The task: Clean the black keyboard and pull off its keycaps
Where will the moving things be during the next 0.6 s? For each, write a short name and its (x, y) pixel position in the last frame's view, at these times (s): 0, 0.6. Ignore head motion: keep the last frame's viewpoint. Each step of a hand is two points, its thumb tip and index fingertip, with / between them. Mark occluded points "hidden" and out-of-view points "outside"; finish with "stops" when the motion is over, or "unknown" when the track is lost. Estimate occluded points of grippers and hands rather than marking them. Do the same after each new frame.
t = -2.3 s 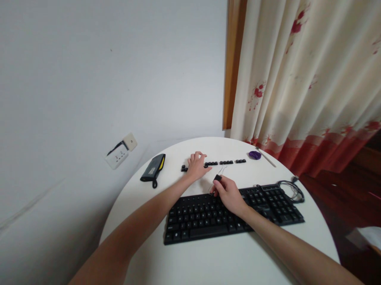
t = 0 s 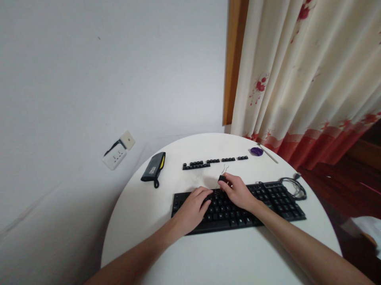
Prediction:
black wire keycap puller: (223, 177) (218, 187)
right hand: (220, 181)/(221, 187) (216, 192)/(218, 196)

